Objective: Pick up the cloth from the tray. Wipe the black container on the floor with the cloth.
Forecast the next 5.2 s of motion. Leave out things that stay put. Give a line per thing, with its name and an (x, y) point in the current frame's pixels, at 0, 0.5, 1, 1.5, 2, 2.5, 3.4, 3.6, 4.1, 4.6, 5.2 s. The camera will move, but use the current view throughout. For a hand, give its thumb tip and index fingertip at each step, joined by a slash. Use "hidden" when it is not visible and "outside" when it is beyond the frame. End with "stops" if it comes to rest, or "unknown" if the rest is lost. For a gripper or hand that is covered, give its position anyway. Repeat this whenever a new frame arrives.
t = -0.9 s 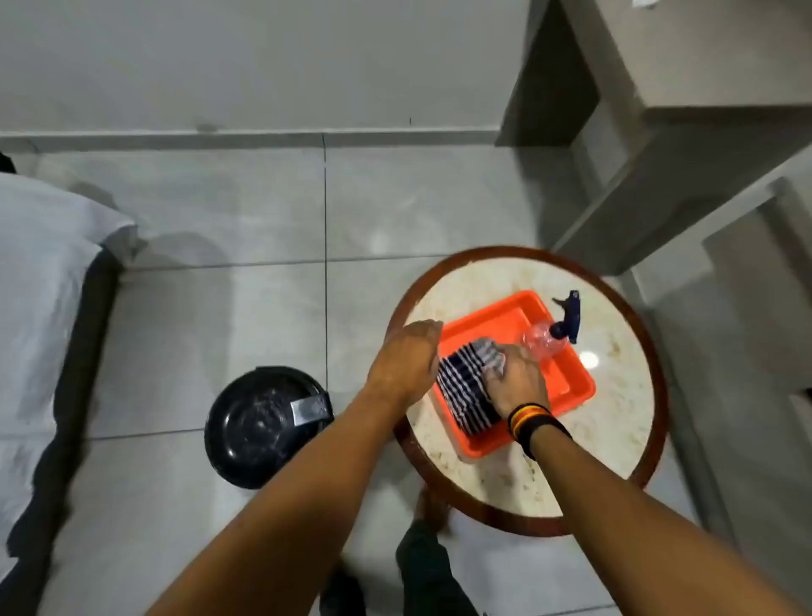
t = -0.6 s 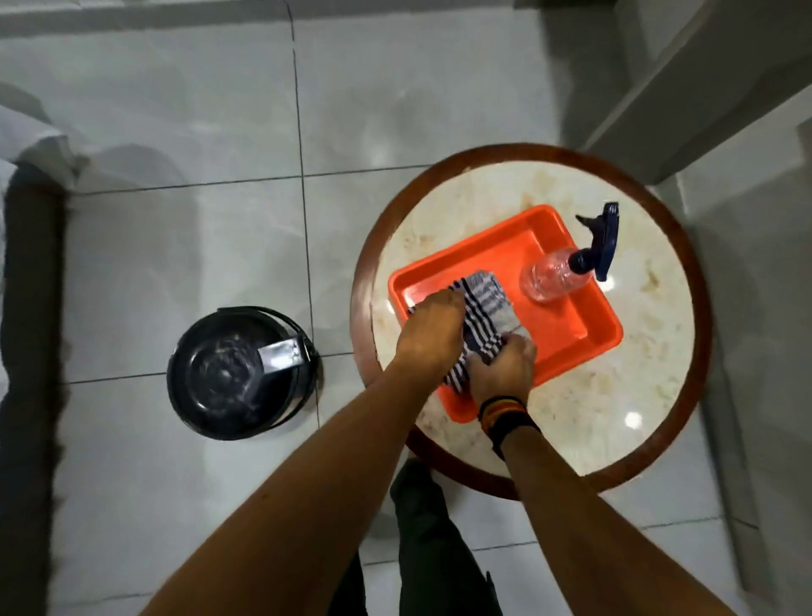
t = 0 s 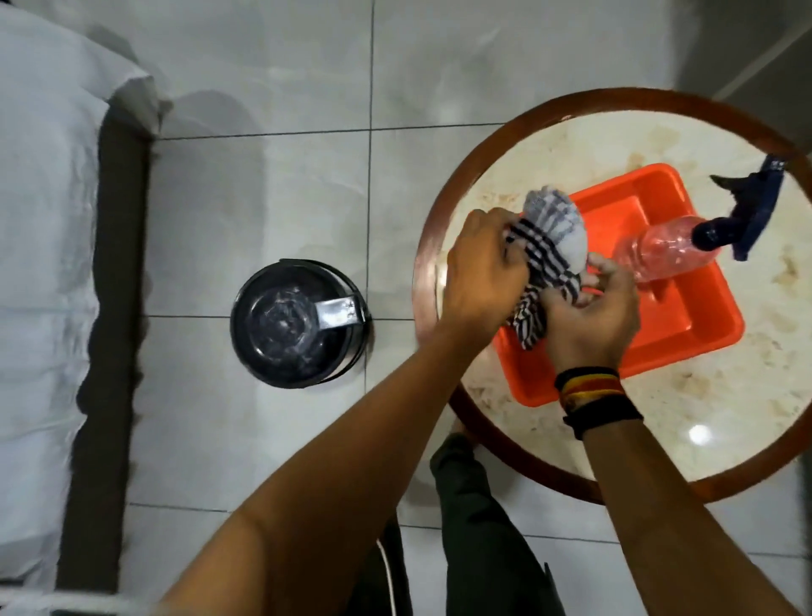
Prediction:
black and white striped cloth: (546, 263) (288, 322) (298, 326) (270, 310) (277, 313) (242, 307) (283, 321) (313, 307) (306, 310) (312, 337) (301, 313)
left hand: (508, 243)/(513, 222) (269, 325)/(261, 319) (295, 361)/(236, 336) (304, 365)/(239, 331) (304, 365)/(239, 330) (303, 368)/(240, 338) (304, 365)/(239, 332) (306, 364)/(238, 330) (307, 365)/(239, 330) (267, 319)/(224, 292) (270, 344)/(243, 364)
right hand: (547, 292)/(582, 260) (323, 316)/(314, 293) (291, 326)/(294, 296) (251, 328)/(247, 297) (272, 344)/(256, 321) (227, 337)/(222, 327) (277, 344)/(261, 322) (299, 317)/(304, 287) (288, 322)/(295, 291) (298, 358)/(301, 328) (295, 328)/(281, 303)

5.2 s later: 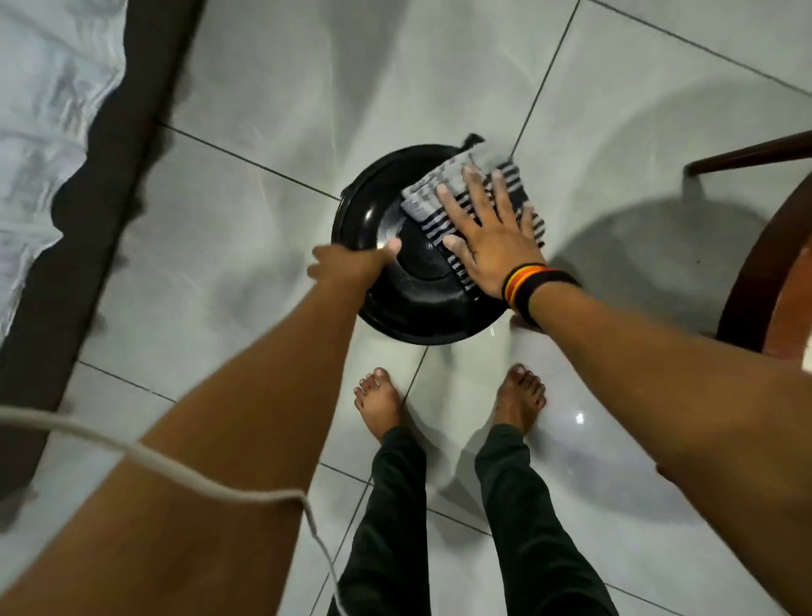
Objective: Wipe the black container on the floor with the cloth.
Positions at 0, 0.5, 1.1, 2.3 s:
black and white striped cloth: (472, 213) (452, 204) (459, 276) (433, 294)
left hand: (402, 242)/(333, 252) (413, 336)/(377, 202) (404, 334)/(374, 197) (423, 295)/(388, 289)
right hand: (451, 233)/(446, 185) (437, 234)/(427, 188) (439, 309)/(444, 263) (455, 299)/(510, 280)

